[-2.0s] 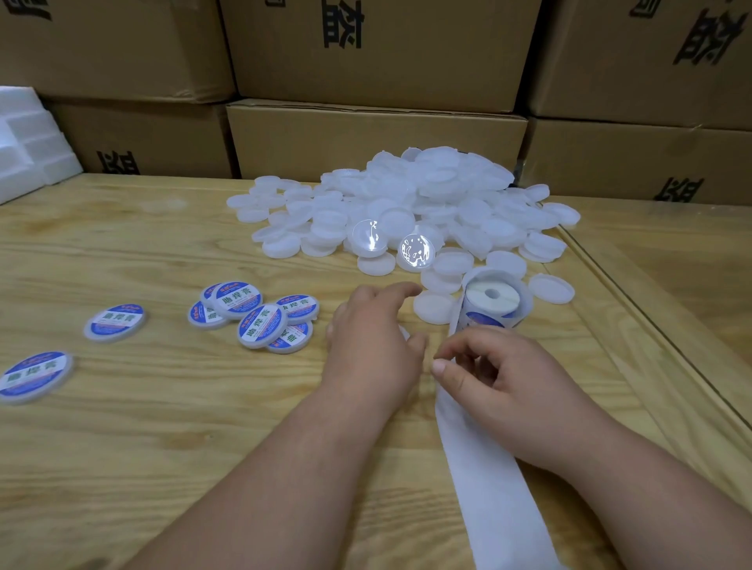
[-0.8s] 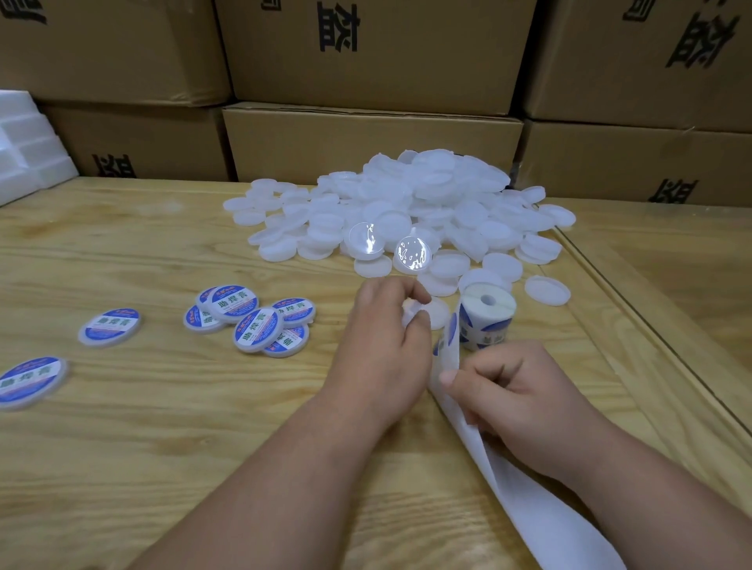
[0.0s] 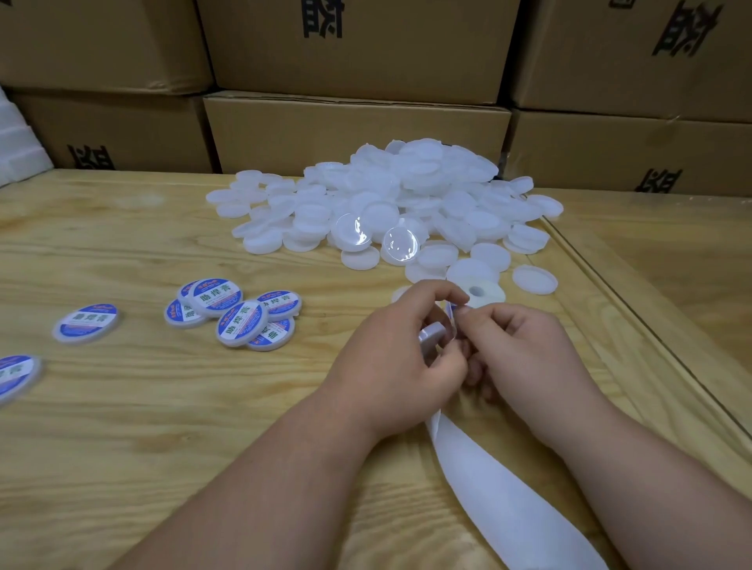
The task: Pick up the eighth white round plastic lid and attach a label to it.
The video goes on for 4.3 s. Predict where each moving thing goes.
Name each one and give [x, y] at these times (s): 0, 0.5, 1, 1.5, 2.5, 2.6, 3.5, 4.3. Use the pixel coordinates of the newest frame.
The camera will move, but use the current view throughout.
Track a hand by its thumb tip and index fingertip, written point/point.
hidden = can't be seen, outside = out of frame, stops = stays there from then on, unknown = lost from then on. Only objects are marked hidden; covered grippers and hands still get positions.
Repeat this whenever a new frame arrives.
white round plastic lid: [430, 336] [415, 327] [412, 323] [406, 318] [398, 325] [391, 319] [383, 323] [400, 314]
round blue and white label: hidden hidden hidden hidden hidden hidden [430, 300] [422, 314]
left hand: [463, 343]/[472, 300] [450, 336]/[460, 294] [449, 327]/[452, 304] [429, 323]/[449, 306] [436, 324]/[435, 302] [416, 316]/[423, 292] [401, 293]/[426, 295] [400, 301]/[427, 280]
right hand: [454, 305]/[452, 345] [453, 338]/[439, 337] [448, 346]/[451, 362] [421, 362]/[429, 359] [456, 352]/[429, 340] [463, 351]/[436, 333] [454, 316]/[455, 308] [442, 323]/[441, 333]

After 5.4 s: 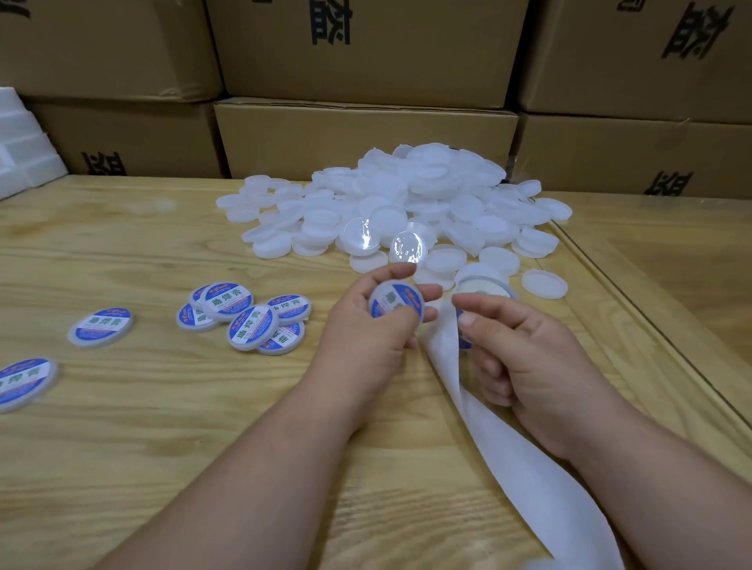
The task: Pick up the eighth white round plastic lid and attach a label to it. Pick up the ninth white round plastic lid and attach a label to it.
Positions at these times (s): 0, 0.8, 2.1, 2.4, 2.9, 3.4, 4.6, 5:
white round plastic lid: [396, 302] [329, 275] [279, 288] stops
white round plastic lid: hidden [418, 304] [423, 320] [419, 324] [408, 320] [421, 331] [455, 379] [440, 351]
label roll with backing strip: [483, 294] [481, 297] [482, 295] [484, 296] [484, 291] [484, 292] [510, 296] [510, 295]
round blue and white label: [396, 301] [330, 274] hidden hidden hidden hidden hidden hidden
left hand: [422, 312]/[420, 273] [351, 265]/[356, 266] [430, 338]/[435, 303] [430, 330]/[419, 341] [440, 299]/[419, 296] [455, 327]/[455, 293] [485, 385]/[493, 384] [465, 355]/[480, 354]
right hand: [458, 319]/[446, 303] [472, 318]/[460, 309] [447, 330]/[438, 318] [445, 331]/[443, 345] [456, 348]/[449, 312] [464, 319]/[440, 344] [471, 318]/[463, 333] [481, 341]/[465, 358]

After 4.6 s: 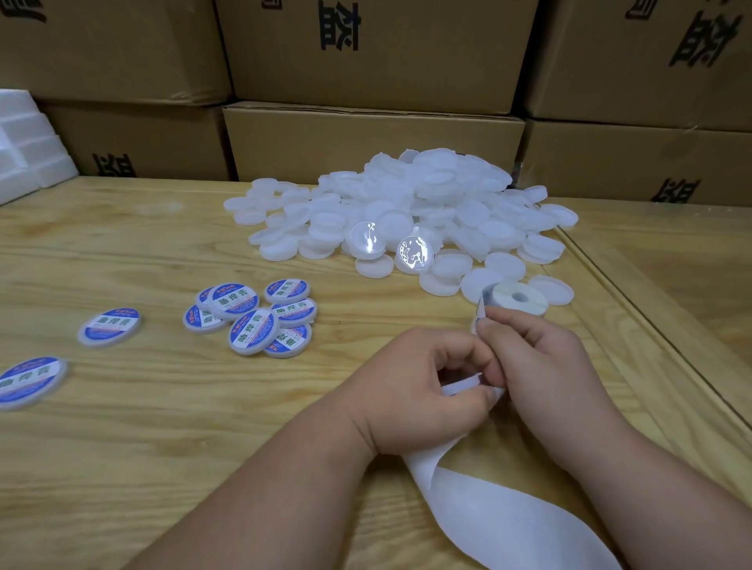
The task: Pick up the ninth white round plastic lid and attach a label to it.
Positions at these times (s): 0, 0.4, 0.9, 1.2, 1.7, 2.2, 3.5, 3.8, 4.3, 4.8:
white round plastic lid: [462, 384] [447, 356] [437, 340] [429, 332] [429, 331] [415, 323] [409, 313] [411, 315] [418, 319] [421, 320]
round blue and white label: hidden hidden [467, 333] [455, 328] [463, 328] [447, 325] [459, 301] [425, 321] stops
left hand: [491, 391]/[500, 390] [471, 361]/[486, 360] [481, 345]/[470, 320] [470, 336]/[462, 313] [452, 324]/[459, 315] [430, 317]/[445, 304] [393, 275]/[420, 276] [398, 292]/[423, 282] [415, 307]/[432, 287] [413, 314]/[434, 292]
right hand: [477, 324]/[469, 338] [488, 347]/[471, 363] [487, 356]/[455, 345] [464, 352]/[444, 328] [469, 344]/[454, 339] [482, 355]/[462, 329] [483, 321]/[489, 333] [462, 333]/[442, 343] stops

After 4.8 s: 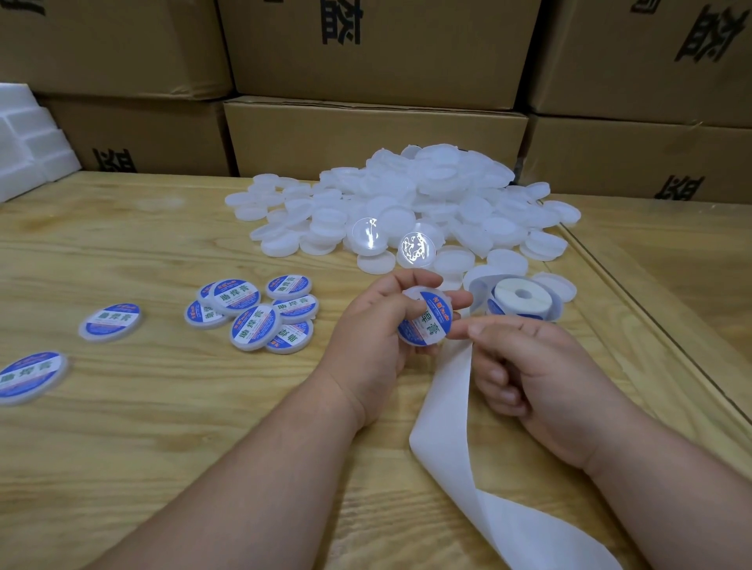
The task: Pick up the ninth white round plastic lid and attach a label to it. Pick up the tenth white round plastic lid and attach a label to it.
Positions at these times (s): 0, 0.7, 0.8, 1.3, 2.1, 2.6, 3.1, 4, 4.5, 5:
white round plastic lid: [423, 316] [397, 290] [394, 285] [329, 269] [274, 310] stops
white round plastic lid: hidden hidden hidden hidden hidden hidden [372, 268] [342, 287] [368, 294] [391, 301]
round blue and white label: [424, 317] [398, 289] [395, 285] [328, 269] hidden hidden hidden hidden hidden hidden
left hand: [415, 310]/[437, 288] [372, 248]/[410, 265] [365, 245]/[407, 270] [372, 262]/[371, 258] [418, 308]/[437, 283] [473, 295]/[462, 235] [471, 307]/[472, 267] [412, 330]/[405, 270] [409, 297]/[404, 261] [416, 298]/[403, 270]
right hand: [467, 329]/[443, 338] [465, 331]/[444, 336] [466, 331]/[446, 336] [465, 332]/[447, 338] [465, 323]/[451, 327] [471, 326]/[465, 356] [478, 325]/[466, 350] [472, 326]/[499, 285] [482, 332]/[505, 281] [483, 332]/[468, 308]

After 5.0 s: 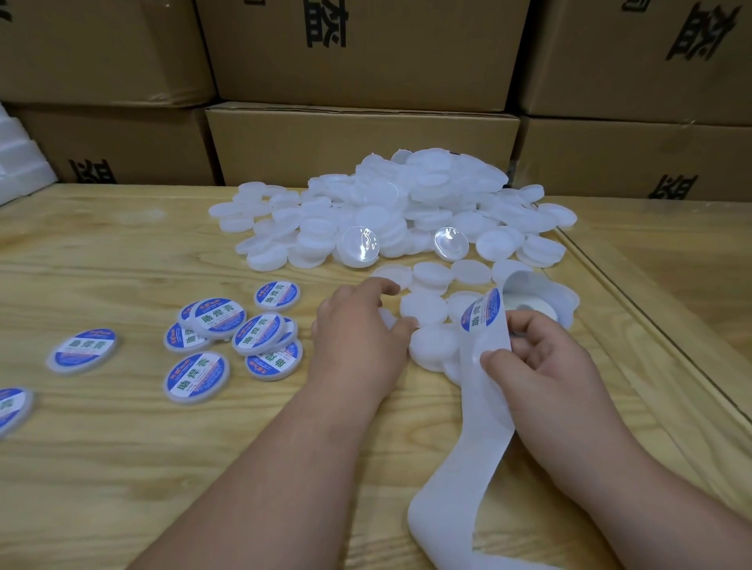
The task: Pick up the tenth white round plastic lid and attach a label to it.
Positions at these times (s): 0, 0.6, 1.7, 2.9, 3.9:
white round plastic lid: [385, 319] [381, 295] [418, 300] [391, 306] [382, 326]
label roll with backing strip: [532, 309] [531, 311] [534, 310] [531, 304] [518, 331]
round blue and white label: [481, 311] [488, 320] [477, 324] [444, 298] [496, 260]
left hand: [411, 313]/[397, 284] [392, 299]/[387, 248] [450, 285]/[460, 268] [414, 291]/[441, 284] [366, 314]/[378, 285]
right hand: [486, 354]/[468, 328] [493, 362]/[485, 369] [488, 363]/[467, 338] [485, 331]/[496, 311] [505, 280]/[508, 291]

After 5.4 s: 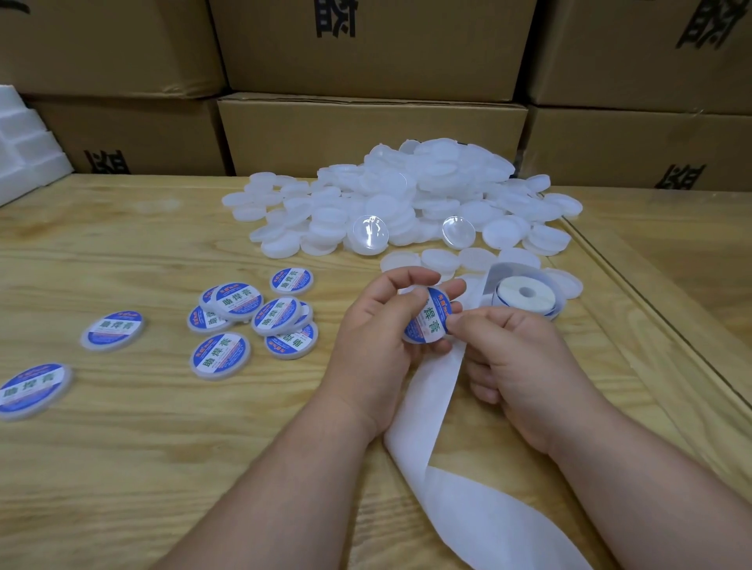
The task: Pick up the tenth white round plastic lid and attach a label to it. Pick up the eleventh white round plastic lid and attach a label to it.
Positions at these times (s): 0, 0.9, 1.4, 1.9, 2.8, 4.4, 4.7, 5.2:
white round plastic lid: [423, 314] [342, 276] [309, 286] [278, 297] stops
label roll with backing strip: [524, 299] [524, 299] [525, 298] hidden hidden hidden hidden [557, 284]
round blue and white label: [427, 315] [340, 276] hidden hidden hidden hidden hidden hidden
left hand: [423, 292]/[437, 281] [306, 256]/[340, 256] [318, 270]/[263, 251] unknown
right hand: [449, 320]/[437, 337] [462, 313]/[450, 315] [462, 314]/[450, 318] unknown

